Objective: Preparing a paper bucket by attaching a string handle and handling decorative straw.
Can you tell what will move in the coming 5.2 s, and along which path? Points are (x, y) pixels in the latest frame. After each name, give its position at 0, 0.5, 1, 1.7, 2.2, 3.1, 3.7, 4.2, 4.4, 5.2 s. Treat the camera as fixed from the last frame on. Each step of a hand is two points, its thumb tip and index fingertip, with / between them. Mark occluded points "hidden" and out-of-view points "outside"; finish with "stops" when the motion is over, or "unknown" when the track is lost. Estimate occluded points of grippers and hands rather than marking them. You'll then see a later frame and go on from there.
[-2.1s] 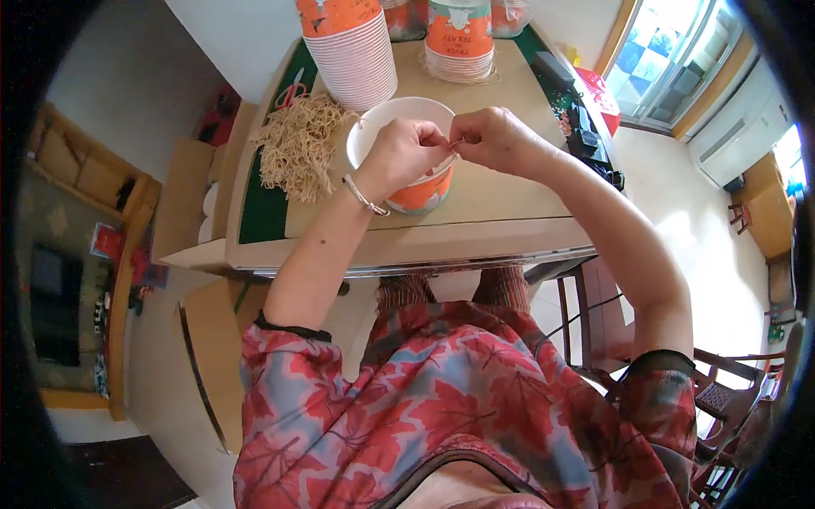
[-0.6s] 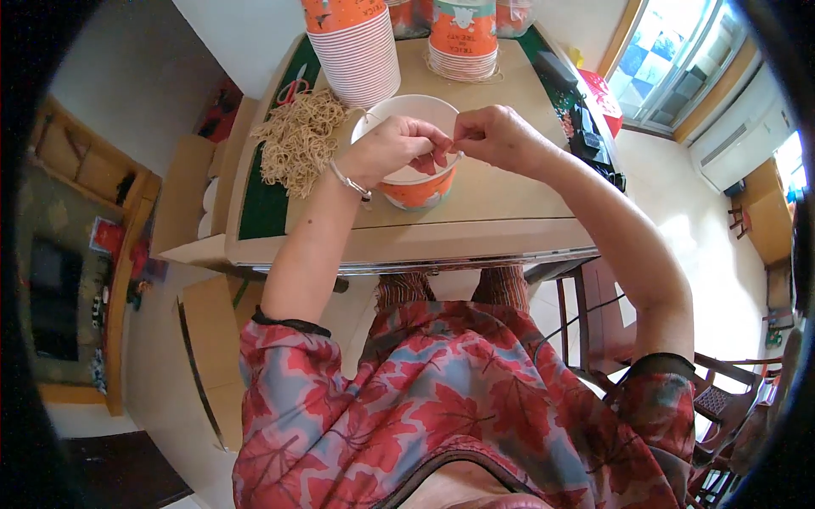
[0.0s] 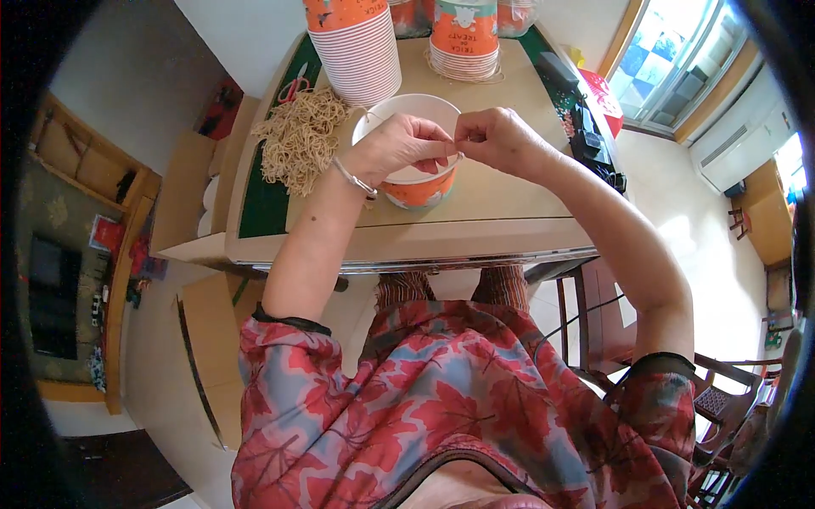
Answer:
tan string handle: (456, 143) (457, 145) (453, 144) (451, 140) (451, 144) (386, 126) (397, 132) (410, 135) (410, 135) (390, 128)
left hand: (452, 146)/(452, 152) (448, 144)/(449, 148) (448, 138)/(451, 144) (449, 133)/(453, 140) (452, 132)/(455, 139) (457, 152)/(450, 150) (451, 156)/(445, 151) (461, 163)/(462, 157) (464, 164)/(464, 161) (449, 152)/(446, 145)

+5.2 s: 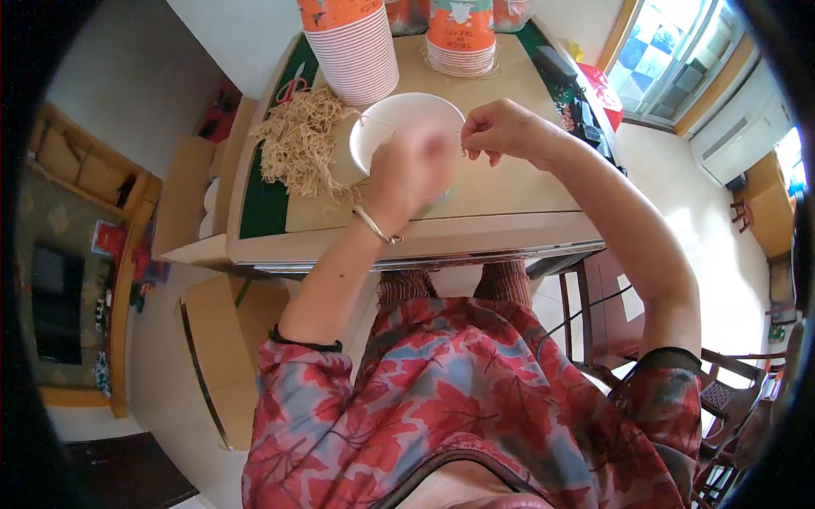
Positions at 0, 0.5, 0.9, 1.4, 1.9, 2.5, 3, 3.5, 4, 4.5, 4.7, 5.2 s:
tan string handle: (387, 126) (391, 126) (393, 125) (456, 144) (453, 133) (453, 133) (453, 137) (455, 138) (458, 140) (461, 149) stops
left hand: (446, 148)/(444, 142) (460, 153)/(451, 150) (457, 151)/(452, 151) (454, 153)/(452, 153) (454, 155)/(450, 153) (458, 154)/(448, 149) (455, 153)/(449, 152) (456, 149)/(454, 152) (458, 150)/(454, 154) (458, 151)/(455, 155) (460, 155)/(456, 156) (474, 180)/(447, 164)
right hand: (465, 147)/(465, 149) (463, 146)/(465, 150) (465, 146)/(463, 151) (464, 153)/(463, 150) (461, 153)/(460, 152) (461, 150)/(463, 147) (468, 151)/(469, 148) (461, 159)/(465, 150) (462, 157)/(467, 151) (467, 159)/(470, 154) (469, 157)/(472, 153) (472, 165)/(473, 163)

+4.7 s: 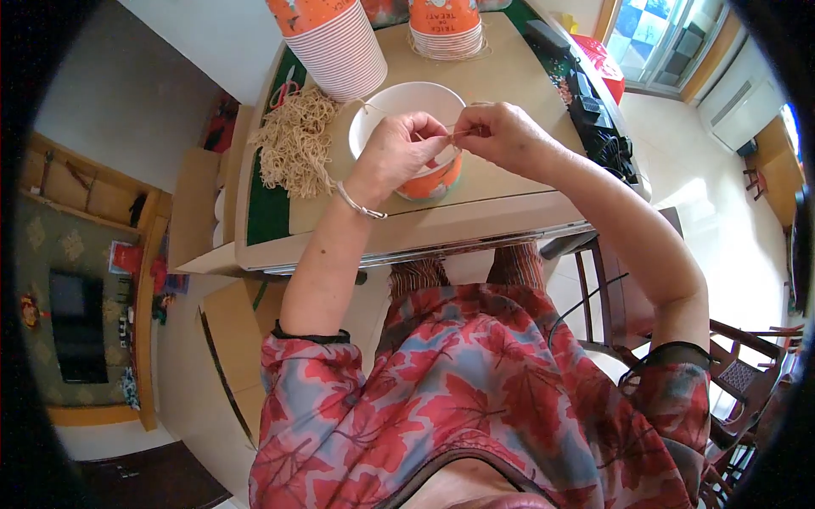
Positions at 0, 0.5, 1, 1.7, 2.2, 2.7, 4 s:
tan string handle: (452, 132) (450, 132) (409, 123) (443, 135) (449, 138) (403, 117) (417, 121)
left hand: (450, 140)/(447, 141) (467, 165)/(438, 151) (460, 160)/(454, 150) (457, 161)/(447, 157) (453, 156)/(446, 153) (448, 157)/(449, 149) (462, 158)/(455, 157)

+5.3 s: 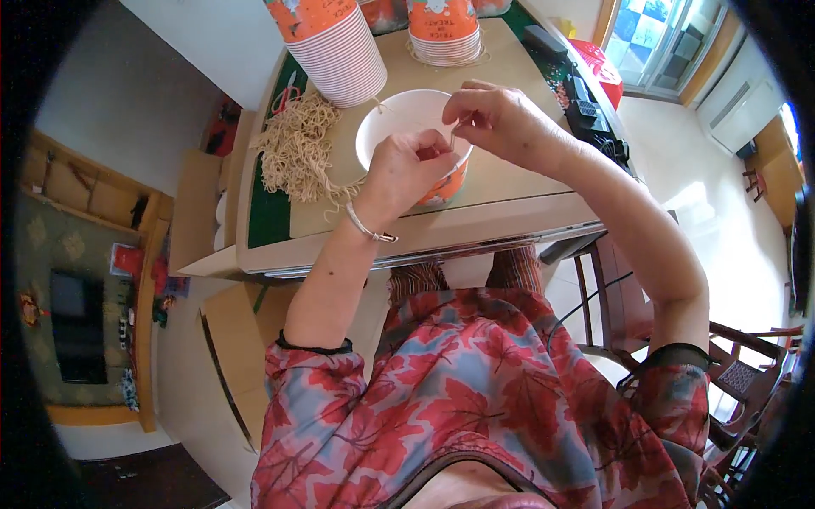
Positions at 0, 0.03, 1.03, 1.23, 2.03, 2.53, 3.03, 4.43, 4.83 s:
tan string handle: (452, 132) (454, 132) (450, 146) (450, 150) (402, 118) (426, 115) (429, 118) (432, 120) (436, 121)
right hand: (460, 129)/(456, 120) (461, 126)/(457, 117) (460, 154)/(446, 138) (454, 154)/(449, 146) (458, 148)/(464, 143) (458, 152)/(463, 148) (457, 155)/(461, 154) (463, 160)/(461, 161) (458, 166)/(458, 167)

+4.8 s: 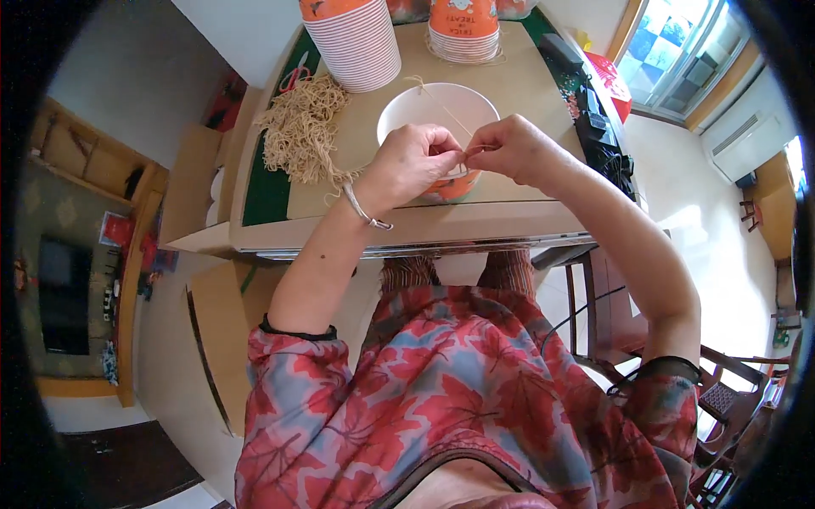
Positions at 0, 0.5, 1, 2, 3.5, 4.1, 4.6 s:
orange paper bucket with white interior: (438, 140) (444, 140) (445, 142) (450, 140) stops
tan string handle: (451, 115) (457, 116) (459, 117) (465, 119) stops

